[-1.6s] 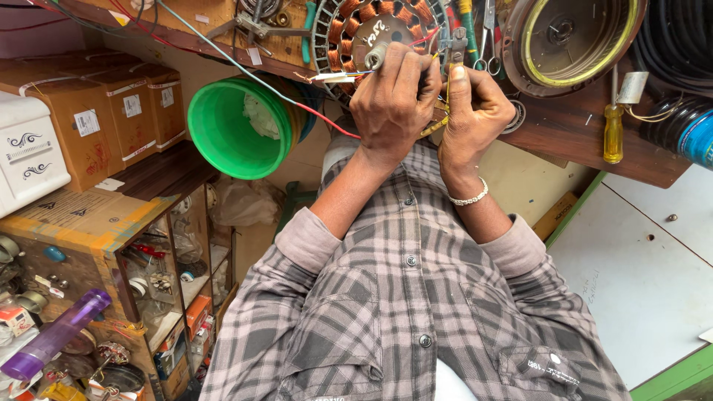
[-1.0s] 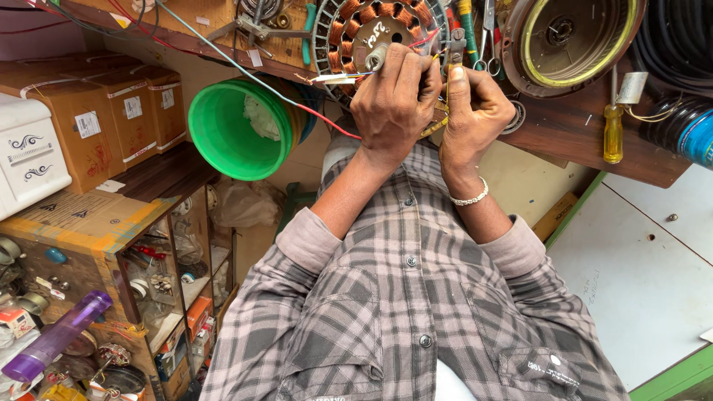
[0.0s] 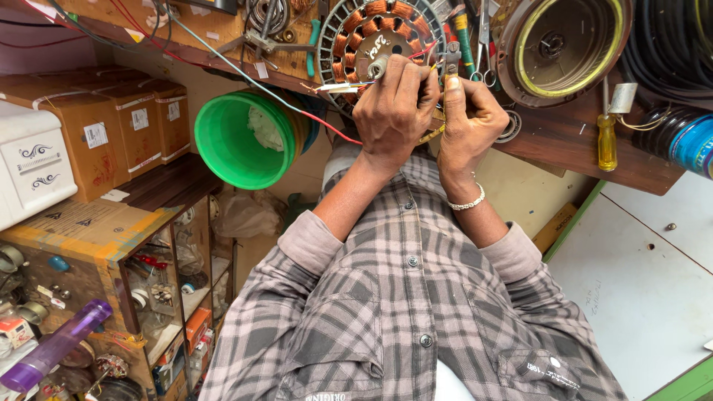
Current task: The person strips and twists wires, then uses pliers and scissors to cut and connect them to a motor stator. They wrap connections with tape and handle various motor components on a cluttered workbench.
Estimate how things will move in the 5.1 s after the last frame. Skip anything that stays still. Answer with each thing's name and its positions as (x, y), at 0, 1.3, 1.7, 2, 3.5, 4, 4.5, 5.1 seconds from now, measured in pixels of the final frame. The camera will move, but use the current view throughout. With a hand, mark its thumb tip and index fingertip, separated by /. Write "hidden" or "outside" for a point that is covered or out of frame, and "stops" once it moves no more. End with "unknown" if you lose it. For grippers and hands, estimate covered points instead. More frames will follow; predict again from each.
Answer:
motor stator with copper coils and lead wires: (379, 47) (407, 34) (421, 22) (417, 26) (414, 30) stops
left hand: (435, 69)/(421, 77) (434, 76)/(442, 62) (449, 72)/(453, 57) (443, 75)/(456, 56) (448, 78)/(452, 59) (448, 78)/(452, 62) stops
right hand: (452, 80)/(448, 82) (463, 86)/(451, 88) (470, 88)/(458, 92) (474, 85)/(463, 89) (469, 84)/(459, 86) stops

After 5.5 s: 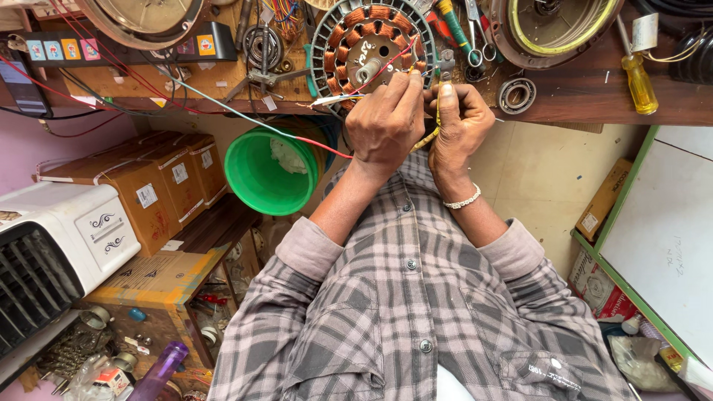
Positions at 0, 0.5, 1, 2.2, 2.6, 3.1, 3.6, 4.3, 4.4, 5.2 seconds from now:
motor stator with copper coils and lead wires: (373, 52) (374, 52) (374, 52) (375, 50) (375, 51) (379, 50) (378, 64) (378, 64) (378, 64) (401, 65)
red test lead with yellow taped end: (432, 135) (433, 135) (434, 135) (433, 134) (433, 134) (444, 133) (425, 164) (94, 24) (94, 29) (92, 68)
left hand: (419, 85)/(417, 75) (419, 86)/(417, 74) (418, 87)/(416, 74) (419, 88)/(419, 73) (420, 88)/(421, 70) (421, 84)/(423, 66) (417, 189)/(403, 166) (98, 40)/(84, 31) (86, 22)/(78, 28) (326, 104)/(326, 100)
right hand: (446, 85)/(437, 91) (446, 86)/(438, 93) (446, 86)/(439, 93) (446, 84)/(439, 92) (445, 84)/(439, 91) (463, 90)/(453, 94) (439, 141)/(437, 131) (431, 157)/(418, 167) (436, 160)/(423, 170) (410, 181)/(403, 171)

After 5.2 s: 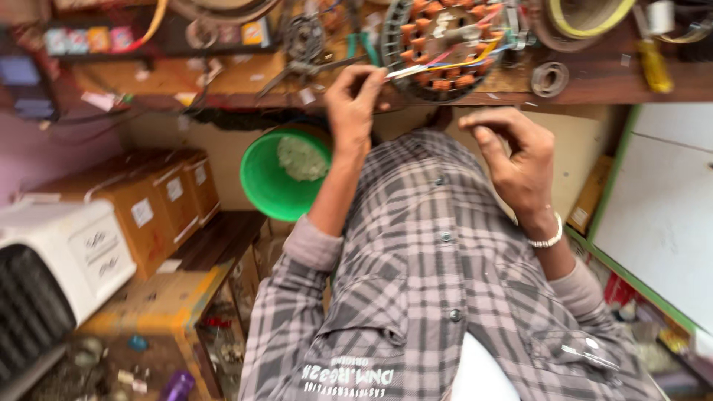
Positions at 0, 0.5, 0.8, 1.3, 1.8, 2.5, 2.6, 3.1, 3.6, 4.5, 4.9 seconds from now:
motor stator with copper coils and lead wires: (446, 42) (460, 36) (462, 33) (447, 35) (454, 35) (457, 36) (451, 37) (457, 37) (438, 38) (448, 58) (448, 37)
left hand: (380, 75)/(378, 72) (374, 89)/(384, 84) (388, 86)/(392, 87) (387, 83)/(387, 80) (395, 101)/(401, 86) (376, 96)/(387, 80) (371, 88)/(372, 63) (388, 115)/(381, 109) (356, 103)/(374, 81) (309, 102)/(274, 88) (394, 106)/(395, 83)
right hand: (479, 127)/(473, 117) (408, 95)/(407, 80) (413, 91)/(407, 75) (407, 87)/(401, 69) (415, 92)/(413, 86) (397, 83)/(402, 81) (400, 73)/(403, 74) (391, 91)/(396, 87) (389, 102)/(387, 95) (410, 111)/(390, 104) outside

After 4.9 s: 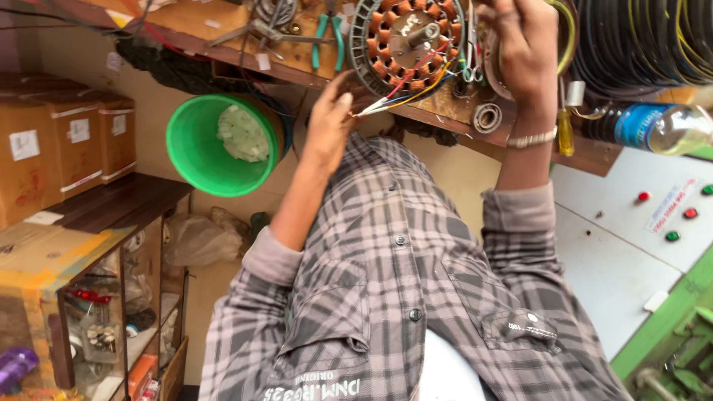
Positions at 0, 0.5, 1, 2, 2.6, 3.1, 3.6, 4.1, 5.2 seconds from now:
motor stator with copper coils and lead wires: (409, 39) (387, 26) (396, 27) (392, 30) (409, 29) (409, 34) (419, 34) (417, 35) (409, 27)
left hand: (348, 89)/(353, 67) (250, 34)/(306, 12) (300, 23)/(306, 17) (325, 17)/(329, 24) (373, 79)/(373, 69) (359, 57)/(359, 58) (367, 69)/(369, 56) (353, 69)/(354, 62) (329, 61)/(327, 74)
right hand: outside (440, 52)/(436, 35) (426, 62)/(430, 46) (488, 77)/(473, 87) (381, 80)/(382, 59) (426, 49)/(436, 46) (385, 77)/(392, 75) (349, 99)/(350, 80) (366, 97)/(373, 87)

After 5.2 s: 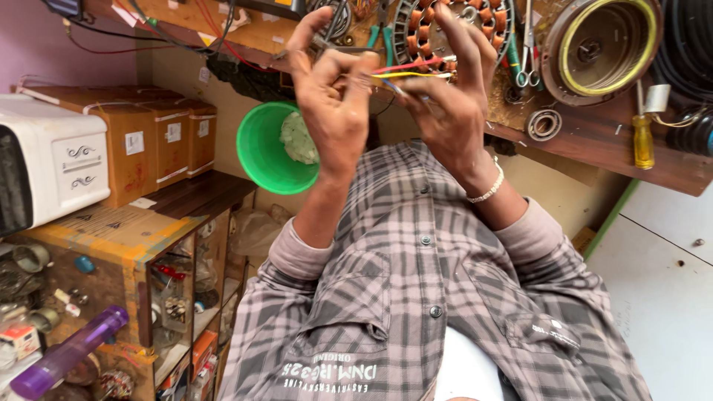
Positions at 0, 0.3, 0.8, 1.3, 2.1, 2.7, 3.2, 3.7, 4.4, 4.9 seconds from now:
left hand: (366, 62)/(365, 74) (336, 46)/(328, 37) (456, 69)/(457, 52) (450, 60)/(456, 41) (443, 67)/(438, 44) (443, 66)/(440, 60) (426, 62)/(422, 70) (433, 80)/(430, 64) (441, 74)/(428, 68) (446, 71)/(441, 54)
right hand: (405, 98)/(412, 88) (474, 78)/(476, 67) (465, 72)/(468, 64) (460, 72)/(466, 60) (463, 60)/(468, 53) (457, 65)/(459, 58) (455, 64)/(459, 62) (446, 68)/(453, 63) stops

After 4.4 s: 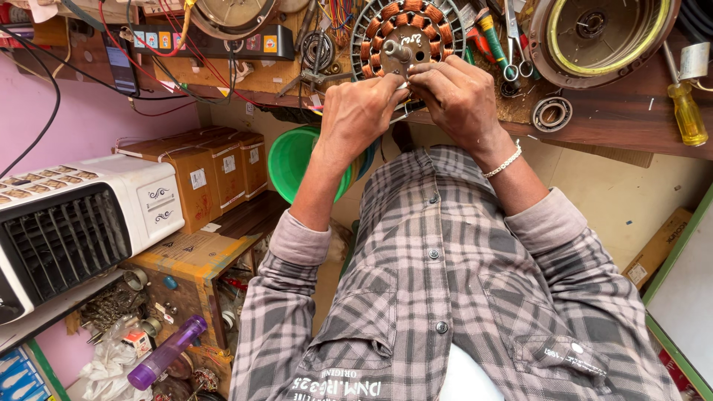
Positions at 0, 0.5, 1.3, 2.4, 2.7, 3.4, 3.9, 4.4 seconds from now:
left hand: (406, 91)/(394, 86) (409, 87)/(402, 72) (404, 96)/(398, 81) (403, 86)/(397, 81) (390, 90)/(391, 88) (395, 85)/(400, 87) (406, 81)/(403, 75) (382, 94)/(387, 81)
right hand: (409, 86)/(415, 78) (410, 84)/(416, 76) (410, 85)/(415, 76) (410, 88)/(414, 79) (411, 89)/(412, 83) (413, 88)/(416, 81) (421, 82)/(423, 69) (444, 73)/(445, 65)

